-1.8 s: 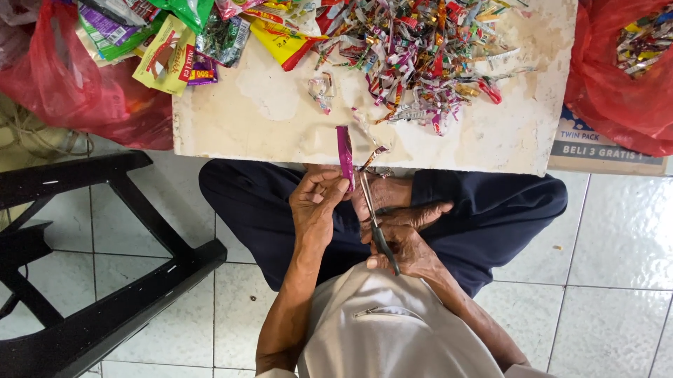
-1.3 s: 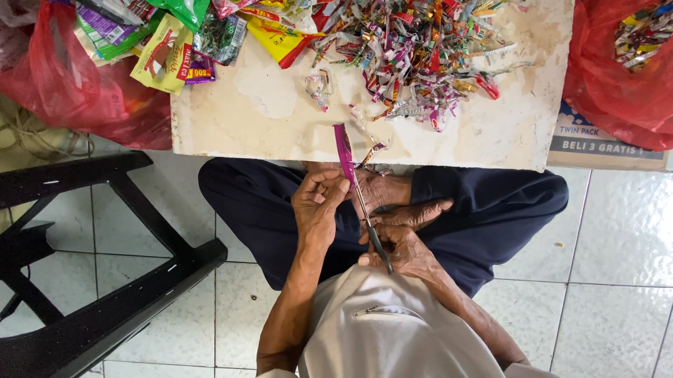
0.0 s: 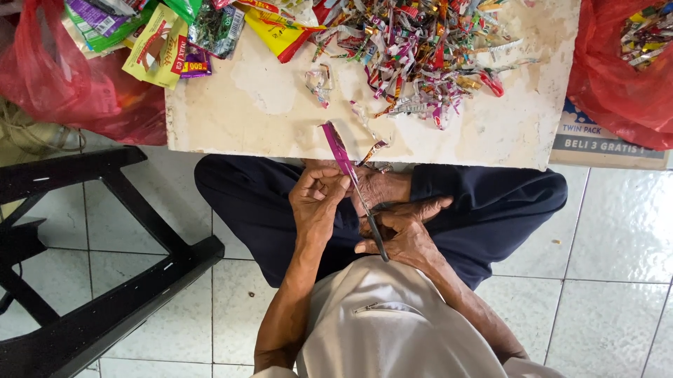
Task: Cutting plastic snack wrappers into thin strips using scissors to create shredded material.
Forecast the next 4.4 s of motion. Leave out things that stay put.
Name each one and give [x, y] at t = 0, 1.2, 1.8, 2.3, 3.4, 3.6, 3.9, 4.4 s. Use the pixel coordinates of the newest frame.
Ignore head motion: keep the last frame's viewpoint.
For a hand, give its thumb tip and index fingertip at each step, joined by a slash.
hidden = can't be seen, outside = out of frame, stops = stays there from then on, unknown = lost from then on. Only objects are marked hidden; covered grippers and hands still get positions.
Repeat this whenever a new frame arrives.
magenta wrapper strip: [340, 153] [339, 167] [345, 170] [346, 173] [352, 180] stops
left hand: [344, 180]/[334, 172] [347, 181]/[334, 167] [344, 181]/[336, 174] [349, 183]/[342, 176] [357, 192]/[352, 187] [355, 192]/[353, 189] [349, 178]/[349, 186] [351, 184]/[348, 191]

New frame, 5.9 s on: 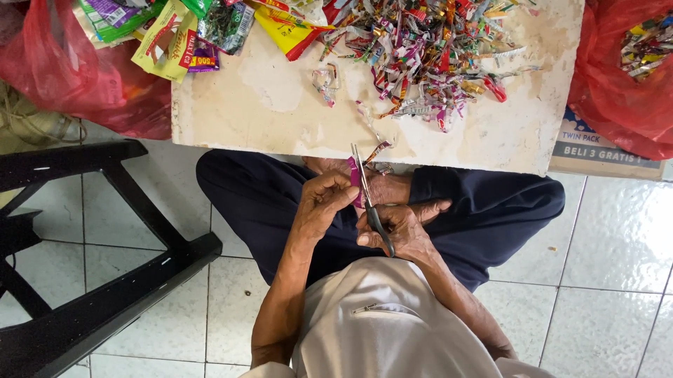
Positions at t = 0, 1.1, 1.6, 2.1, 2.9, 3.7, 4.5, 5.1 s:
black-handled scissors: [370, 208] [371, 211] [402, 196] [412, 173] [434, 126] [443, 113] [393, 126] [412, 121]
magenta wrapper strip: [355, 181] [348, 179] [343, 175] [344, 159] [370, 74] [371, 89] stops
left hand: [357, 187]/[353, 196] [347, 184]/[341, 193] [344, 185]/[343, 188] [343, 171]/[343, 171] [349, 73]/[356, 51] [374, 115]/[388, 111] [283, 75]/[279, 75] outside
right hand: [356, 239]/[358, 225] [358, 246]/[361, 233] [364, 214]/[377, 188] [369, 191]/[385, 169] [393, 151]/[407, 131] [402, 135]/[417, 120] [384, 160]/[401, 132] [389, 149]/[411, 141]

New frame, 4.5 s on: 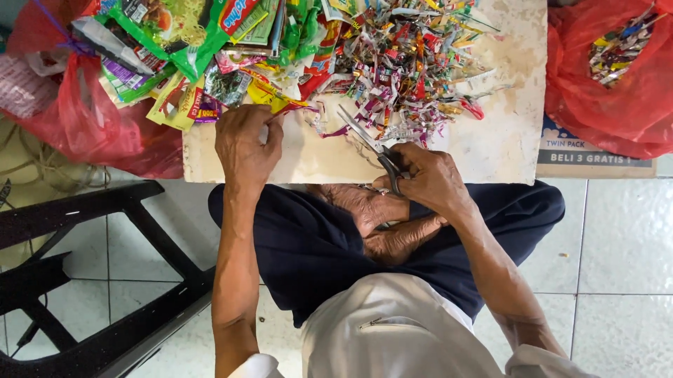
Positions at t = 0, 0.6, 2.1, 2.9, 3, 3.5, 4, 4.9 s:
black-handled scissors: [381, 152] [399, 146] [400, 145] [407, 147] [404, 153] [399, 172] [377, 217] [375, 230]
pink and silver Rinso sachet: hidden hidden [230, 105] [319, 162] [321, 163] [324, 164] [311, 159] [305, 170]
left hand: [277, 117]/[273, 117] [255, 42]/[257, 39] [228, 131]/[233, 124] [295, 167]/[257, 146] [286, 166]/[250, 147] [343, 181]/[324, 155] [337, 177]/[313, 151] [291, 171]/[279, 161]
right hand: [375, 184]/[390, 157] [380, 173]/[400, 164] [383, 170]/[397, 150] [360, 176]/[374, 157] [359, 180]/[371, 163] [356, 194]/[371, 180] [359, 253]/[368, 236] [369, 265]/[371, 247]

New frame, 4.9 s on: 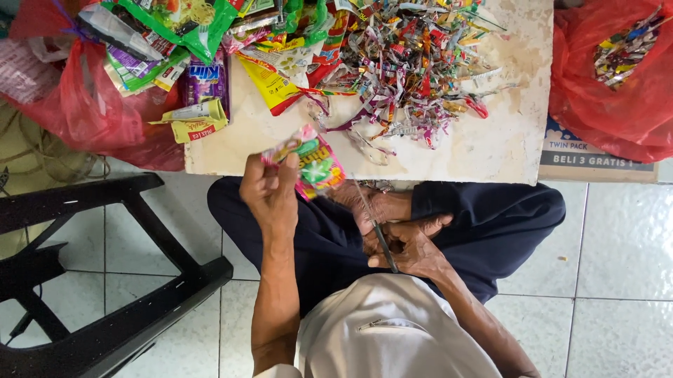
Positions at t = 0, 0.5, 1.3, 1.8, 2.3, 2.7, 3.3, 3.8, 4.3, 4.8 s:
black-handled scissors: [376, 227] [397, 169] [406, 167] [372, 228] [370, 215] [367, 214] [367, 213] [369, 214] [369, 211] [367, 205]
pink and silver Rinso sachet: [308, 163] [345, 172] [342, 175] [316, 157] [319, 159] [314, 159] [313, 163] [316, 170] stops
left hand: [294, 164]/[282, 153] [339, 188]/[350, 174] [359, 203]/[353, 181] [341, 173]/[317, 157] [348, 183]/[325, 162] [346, 177]/[326, 167] [351, 178]/[330, 161] [355, 184]/[340, 170] [354, 184]/[347, 167] [355, 190]/[341, 169]
right hand: [370, 261]/[371, 243] [362, 195]/[375, 179] [375, 200]/[384, 182] [355, 261]/[362, 240] [359, 240]/[364, 222] [361, 242]/[365, 223] [360, 240]/[365, 224] [357, 243]/[363, 227] [357, 240]/[364, 227] [345, 228]/[354, 216]

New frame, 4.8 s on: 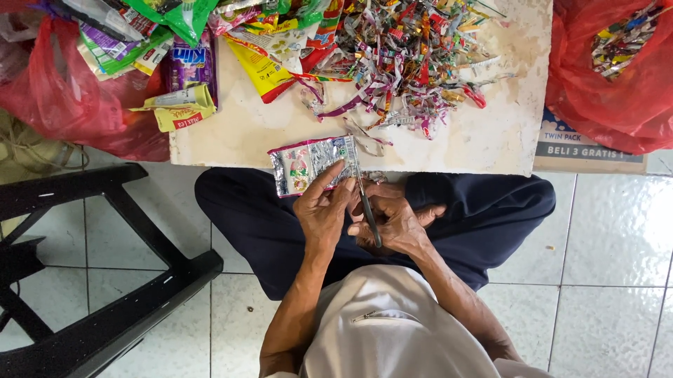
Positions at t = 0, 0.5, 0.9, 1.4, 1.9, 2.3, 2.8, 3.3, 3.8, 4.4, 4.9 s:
black-handled scissors: [364, 197] [363, 189] [365, 183] [363, 178] [364, 177] [356, 213] [357, 209] [360, 207] [361, 203] [359, 194] [359, 188]
pink and silver Rinso sachet: [313, 165] [311, 165] [315, 165] [315, 167] [315, 166] [301, 157] [300, 160] [304, 162] [306, 164] stops
left hand: [352, 182]/[337, 160] [349, 183]/[339, 161] [348, 187]/[336, 165] [349, 185]/[338, 165] [345, 182]/[333, 161] [335, 171]/[320, 151] [339, 172]/[325, 153] [345, 177]/[325, 156] [347, 178]/[329, 155] [350, 182]/[336, 159] [345, 187]/[332, 163]
right hand: [341, 221]/[350, 209] [342, 219]/[356, 211] [345, 215]/[353, 208] [349, 209]/[354, 200] [344, 211]/[352, 205] [347, 244]/[351, 223] [348, 232]/[353, 221] [347, 234]/[352, 223] [342, 225]/[348, 209] [340, 211]/[346, 202] [342, 215]/[352, 211]

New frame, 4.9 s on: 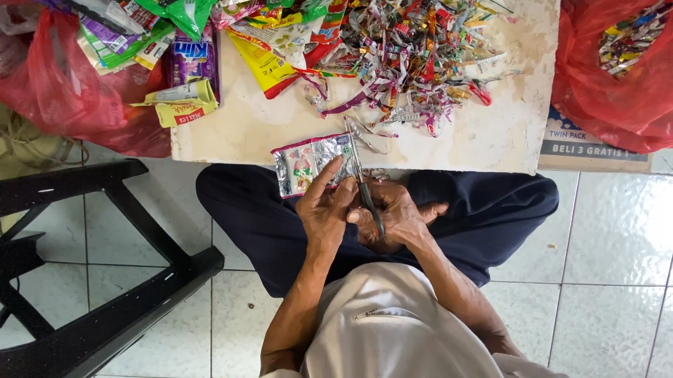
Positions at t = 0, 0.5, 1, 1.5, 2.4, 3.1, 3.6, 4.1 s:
black-handled scissors: [363, 186] [364, 179] [364, 175] [361, 212] [361, 207] [364, 204] [362, 200] [362, 189]
left hand: [348, 184]/[336, 160] [348, 187]/[339, 163] [348, 185]/[342, 165] [332, 166]/[311, 145] [344, 171]/[328, 152] [349, 180]/[335, 159] [349, 183]/[336, 162] [353, 183]/[339, 164]
right hand: [345, 212]/[355, 208] [350, 206]/[355, 200] [351, 203]/[355, 199] [348, 240]/[359, 224] [348, 231]/[354, 220] [351, 231]/[356, 219] [347, 226]/[354, 219] [341, 210]/[352, 204]

